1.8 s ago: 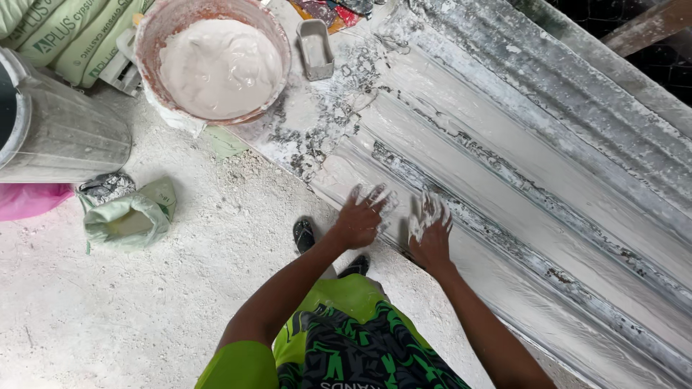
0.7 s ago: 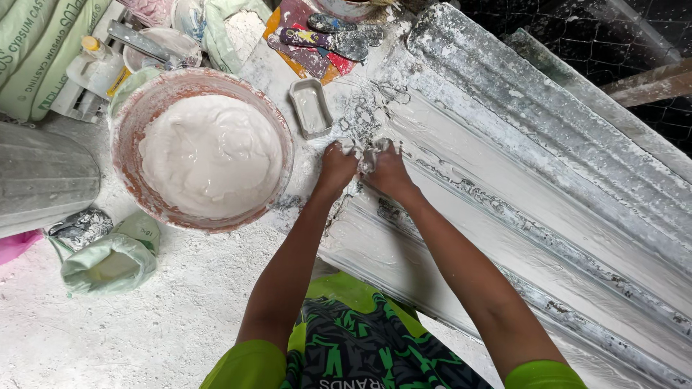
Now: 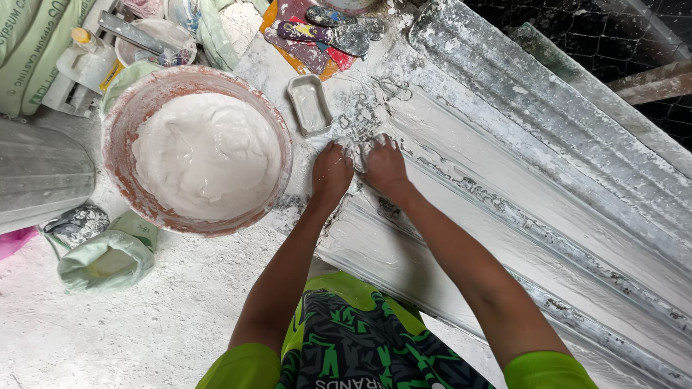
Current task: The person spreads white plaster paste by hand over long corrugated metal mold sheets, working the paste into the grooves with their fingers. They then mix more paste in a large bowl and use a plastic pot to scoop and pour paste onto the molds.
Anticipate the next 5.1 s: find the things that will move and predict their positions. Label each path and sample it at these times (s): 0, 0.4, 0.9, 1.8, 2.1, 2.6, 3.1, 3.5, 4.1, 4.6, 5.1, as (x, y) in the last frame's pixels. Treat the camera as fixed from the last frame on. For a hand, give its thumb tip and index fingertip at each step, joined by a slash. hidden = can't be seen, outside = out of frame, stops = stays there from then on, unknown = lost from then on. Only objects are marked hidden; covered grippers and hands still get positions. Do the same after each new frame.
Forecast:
left hand: (347, 157)/(343, 147) (353, 157)/(348, 151) (352, 164)/(348, 157) (366, 187)/(371, 175) (367, 187)/(368, 181) (408, 214)/(413, 207) (365, 189)/(369, 175) (364, 195)/(363, 189) (357, 174)/(357, 160) (351, 154)/(346, 152) (351, 155)/(344, 152)
right hand: (360, 172)/(364, 149) (394, 160)/(406, 145) (383, 175)/(397, 170) (387, 186)/(394, 168) (395, 185)/(401, 173) (449, 217)/(461, 199) (363, 177)/(368, 154) (404, 198)/(424, 177) (361, 186)/(380, 178) (421, 212)/(442, 183) (372, 176)/(381, 151)

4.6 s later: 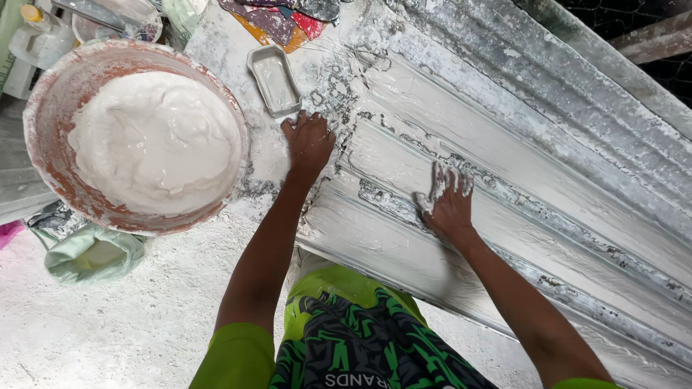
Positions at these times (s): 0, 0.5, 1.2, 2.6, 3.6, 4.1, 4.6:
left hand: (331, 132)/(326, 130) (331, 133)/(324, 130) (327, 133)/(323, 131) (320, 135)/(319, 133) (346, 168)/(345, 163) (341, 167)/(341, 164) (392, 176)/(392, 151)
right hand: (408, 191)/(430, 159) (355, 154)/(364, 127) (338, 167)/(356, 144) (391, 102)/(401, 91) (371, 172)/(372, 153) (359, 168)/(372, 150) (432, 205)/(451, 175)

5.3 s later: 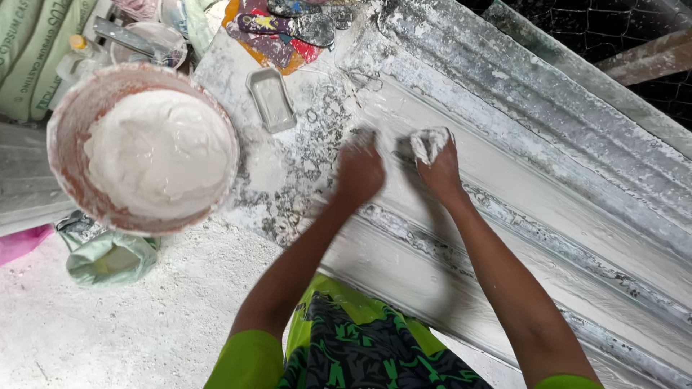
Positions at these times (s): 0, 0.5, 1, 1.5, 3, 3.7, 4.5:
left hand: (382, 154)/(375, 133) (363, 83)/(363, 77) (356, 105)/(352, 95) (349, 100)/(346, 93) (369, 138)/(370, 137) (395, 147)/(398, 137) (370, 130)/(375, 113)
right hand: (417, 156)/(417, 136) (381, 107)/(385, 88) (366, 129)/(374, 109) (372, 110)/(379, 89) (395, 130)/(410, 114) (459, 166)/(463, 154) (378, 129)/(387, 110)

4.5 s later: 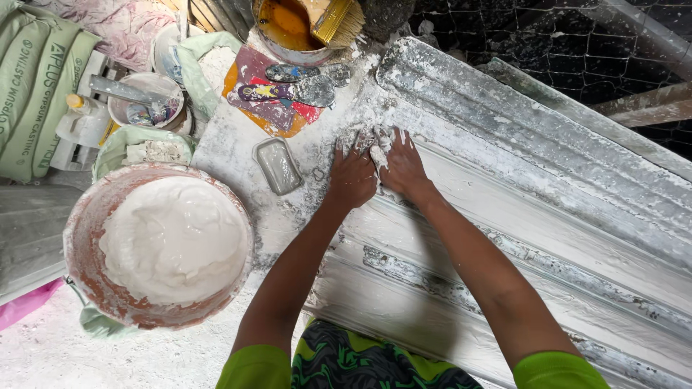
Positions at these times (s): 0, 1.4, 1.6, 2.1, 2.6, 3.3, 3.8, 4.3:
left hand: (373, 173)/(377, 156) (368, 253)/(359, 236) (367, 259)/(359, 240) (347, 284)/(337, 270) (336, 283)/(329, 279) (376, 286)/(370, 276) (360, 308)/(353, 304) (321, 326)/(308, 308)
right hand: (380, 168)/(387, 147) (458, 200)/(478, 170) (453, 206)/(459, 171) (332, 121)/(326, 102) (390, 102)/(399, 90) (489, 212)/(505, 185) (368, 162)/(357, 137) (392, 85)/(395, 71)

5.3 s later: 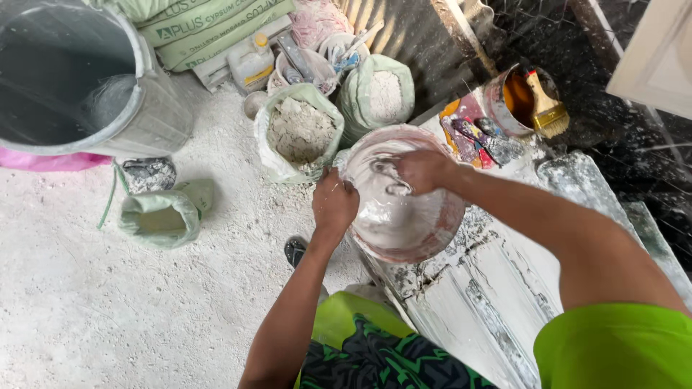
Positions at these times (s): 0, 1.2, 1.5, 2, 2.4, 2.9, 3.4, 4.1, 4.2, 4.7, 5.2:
large reddish plastic mixing bowl: (402, 194) (404, 205) (408, 208) stops
left hand: (344, 183)/(335, 171) (355, 184)/(354, 175) (359, 187)/(350, 174) (360, 186)/(356, 183) (360, 187)/(353, 182) (360, 188)/(352, 181) (359, 188)/(352, 183) (361, 187)/(355, 184) (362, 187)/(357, 187) (363, 186)/(355, 177) (362, 187)/(354, 178)
right hand: (393, 195)/(396, 179) (363, 205)/(373, 204) (381, 230)/(380, 220) (379, 220)/(370, 208) (382, 217)/(381, 208) (376, 212)/(382, 210) (385, 222)/(389, 215) (387, 209)/(392, 209) (383, 210)/(388, 210) (385, 211)/(390, 211) (388, 211)/(394, 212)

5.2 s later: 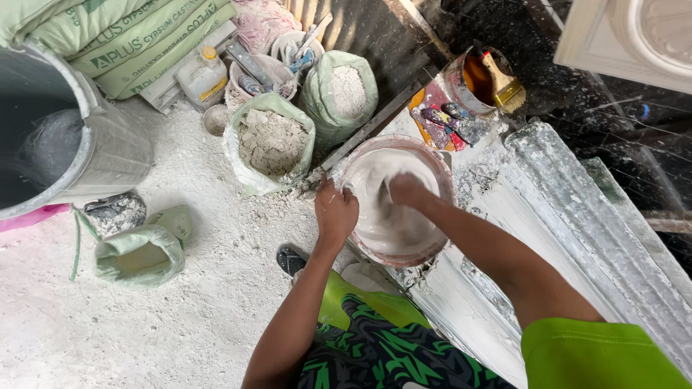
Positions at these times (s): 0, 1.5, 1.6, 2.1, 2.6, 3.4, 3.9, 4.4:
large reddish plastic mixing bowl: (394, 201) (394, 199) (397, 197) (391, 183) stops
left hand: (345, 191)/(334, 182) (347, 188)/(333, 175) (348, 184)/(338, 177) (337, 171)/(328, 164) (330, 179)/(313, 168) (334, 184)/(320, 173) (337, 185)/(321, 172) (339, 173)/(328, 163)
right hand: (372, 207)/(377, 207) (369, 210)/(367, 209) (376, 204)/(374, 203) (379, 198)/(378, 197) (366, 212)/(362, 209) (366, 199)/(363, 199) (354, 201)/(355, 197) (362, 193)/(362, 192)

